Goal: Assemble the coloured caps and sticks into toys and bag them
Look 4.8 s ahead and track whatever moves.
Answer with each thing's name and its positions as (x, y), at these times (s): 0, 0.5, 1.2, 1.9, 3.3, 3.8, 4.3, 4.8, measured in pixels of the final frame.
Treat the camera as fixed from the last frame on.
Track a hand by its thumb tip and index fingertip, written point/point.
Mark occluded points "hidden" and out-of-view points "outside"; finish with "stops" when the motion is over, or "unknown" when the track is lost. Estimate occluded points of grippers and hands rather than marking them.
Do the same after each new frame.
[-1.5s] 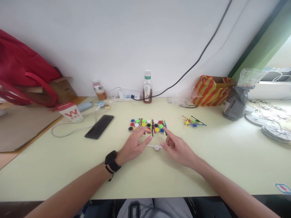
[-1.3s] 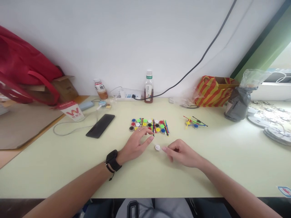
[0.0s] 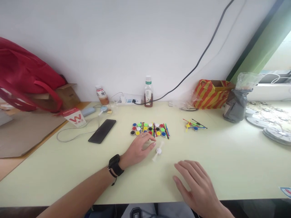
white arrow spinner: (159, 151) (159, 151) (159, 150) (167, 150) (185, 144) (165, 160) stops
blue arrow spinner: (196, 128) (196, 128) (196, 128) (196, 128) (202, 136) (201, 143) (189, 146) (178, 148)
red arrow spinner: (189, 122) (189, 122) (189, 122) (189, 122) (182, 138) (162, 155) stops
yellow arrow spinner: (188, 126) (188, 126) (188, 126) (188, 126) (191, 146) (170, 163) (174, 164) (174, 164)
left hand: (154, 143)/(156, 143) (156, 145)/(157, 144) (155, 145)/(158, 143) (153, 141)/(156, 140) (142, 142)/(145, 135) unknown
right hand: (178, 177)/(174, 168) (191, 189)/(190, 186) (189, 181)/(186, 177) (170, 150)/(171, 155) (188, 148)/(181, 140) (170, 166)/(159, 156) (193, 145)/(189, 135) (173, 142)/(166, 133)

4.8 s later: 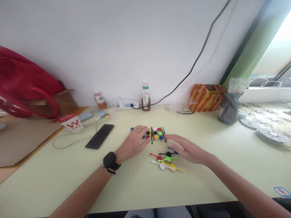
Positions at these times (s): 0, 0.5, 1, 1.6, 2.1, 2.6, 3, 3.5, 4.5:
clear plastic bag: (181, 109) (181, 109) (182, 109) (181, 106) (156, 116) (152, 118) (149, 114) (151, 112) (151, 112)
left hand: (150, 139)/(152, 131) (152, 135)/(152, 126) (143, 130)/(144, 123) (144, 111)/(144, 103) (157, 111)/(155, 114) (151, 115)/(149, 117) (143, 106)/(142, 108) (145, 114)/(145, 113) (146, 109)/(150, 105)
right hand: (170, 146)/(163, 137) (153, 136)/(150, 126) (172, 119)/(172, 115) (182, 101)/(181, 97) (161, 108)/(161, 105) (156, 114)/(155, 106) (157, 119)/(153, 106) (161, 116)/(157, 106) (159, 108)/(158, 107)

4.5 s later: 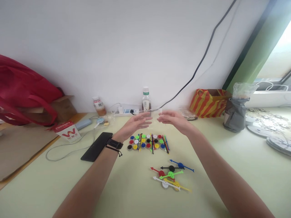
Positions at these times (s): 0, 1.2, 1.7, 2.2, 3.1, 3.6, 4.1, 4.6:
blue arrow spinner: (180, 165) (180, 165) (180, 165) (180, 165) (180, 165) (185, 149) (170, 114) (160, 130)
clear plastic bag: (153, 122) (153, 128) (155, 123) (158, 127) (149, 131) (148, 133) (150, 133) (148, 138)
left hand: (148, 118)/(151, 113) (137, 113)/(157, 126) (147, 114)/(146, 104) (160, 136)/(161, 116) (152, 137)/(151, 115) (151, 138)/(152, 118) (154, 137)/(159, 121) (158, 142)/(165, 127)
right hand: (161, 116)/(160, 115) (167, 105)/(145, 120) (169, 105)/(153, 116) (162, 111)/(154, 123) (172, 162)/(174, 155) (187, 143)/(184, 144) (177, 112)/(178, 112) (167, 120)/(168, 121)

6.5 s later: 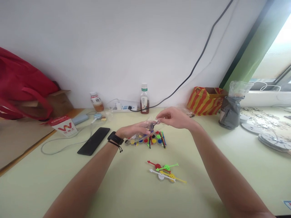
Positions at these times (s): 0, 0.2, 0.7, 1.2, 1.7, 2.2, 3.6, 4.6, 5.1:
white arrow spinner: (161, 176) (161, 176) (161, 176) (161, 176) (161, 176) (161, 176) (161, 176) (177, 155) (178, 156)
blue arrow spinner: (144, 136) (143, 135) (139, 130) (140, 130) (143, 134) hidden hidden hidden hidden
black arrow spinner: (151, 127) (150, 131) (143, 127) (144, 128) (149, 130) hidden hidden hidden hidden
red arrow spinner: (157, 167) (157, 167) (158, 166) (155, 137) (166, 111) (153, 123) (149, 152) (152, 154) (151, 152)
green arrow spinner: (166, 167) (166, 167) (166, 167) (166, 167) (166, 167) (166, 167) (168, 169) (179, 151) (185, 128)
yellow arrow spinner: (172, 178) (172, 178) (172, 178) (172, 178) (172, 178) (172, 178) (173, 177) (189, 152) (193, 130)
clear plastic bag: (144, 133) (144, 132) (141, 126) (142, 127) (144, 131) (144, 133) (153, 145) stops
left hand: (152, 133)/(160, 124) (150, 132)/(159, 123) (144, 124)/(152, 118) (145, 125)/(153, 120) (150, 129)/(157, 123) (152, 130)/(160, 124) (156, 151)/(154, 140) (158, 157)/(155, 144) (158, 154)/(154, 147)
right hand: (160, 120)/(158, 123) (162, 113)/(163, 118) (153, 171)/(153, 165) (161, 135)/(158, 135) (171, 107)/(171, 107) (160, 118)/(157, 119) (170, 176)/(165, 164) (185, 151)/(180, 151) (189, 126)/(187, 125)

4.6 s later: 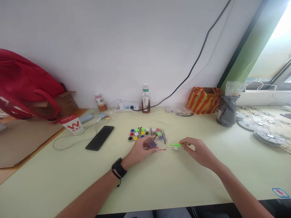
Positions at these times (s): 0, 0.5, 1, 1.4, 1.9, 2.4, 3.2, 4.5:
green arrow spinner: (178, 145) (183, 123) (159, 117) (160, 125) (159, 123) (161, 109) (158, 126) (155, 143)
yellow arrow spinner: (186, 146) (190, 125) hidden hidden hidden hidden hidden (171, 169)
right hand: (183, 145)/(179, 146) (186, 122)/(185, 121) (162, 117)/(159, 118) (165, 123)/(159, 123) (164, 119)/(160, 120) (166, 106)/(165, 108) (163, 118)/(166, 124) (171, 171)/(168, 170)

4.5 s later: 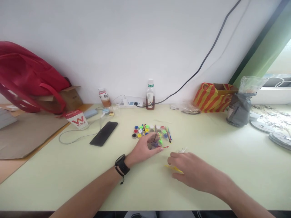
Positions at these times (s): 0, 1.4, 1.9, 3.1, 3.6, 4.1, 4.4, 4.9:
white arrow spinner: (183, 151) (183, 151) (183, 151) (171, 125) (159, 129) (155, 133) (154, 135) (158, 141)
yellow arrow spinner: (177, 170) (163, 137) (165, 141) stops
left hand: (163, 147)/(160, 141) (162, 147)/(155, 145) (163, 148)/(157, 145) (164, 147)/(158, 145) (162, 145)/(154, 145) (161, 144)/(154, 143) (161, 145)/(156, 143) (163, 147)/(159, 142)
right hand: (177, 171)/(173, 170) (166, 127)/(171, 134) (187, 146)/(179, 145) (178, 120)/(176, 115) (167, 122)/(166, 122) (161, 125)/(159, 127) (160, 126)/(158, 127) (162, 125)/(170, 136)

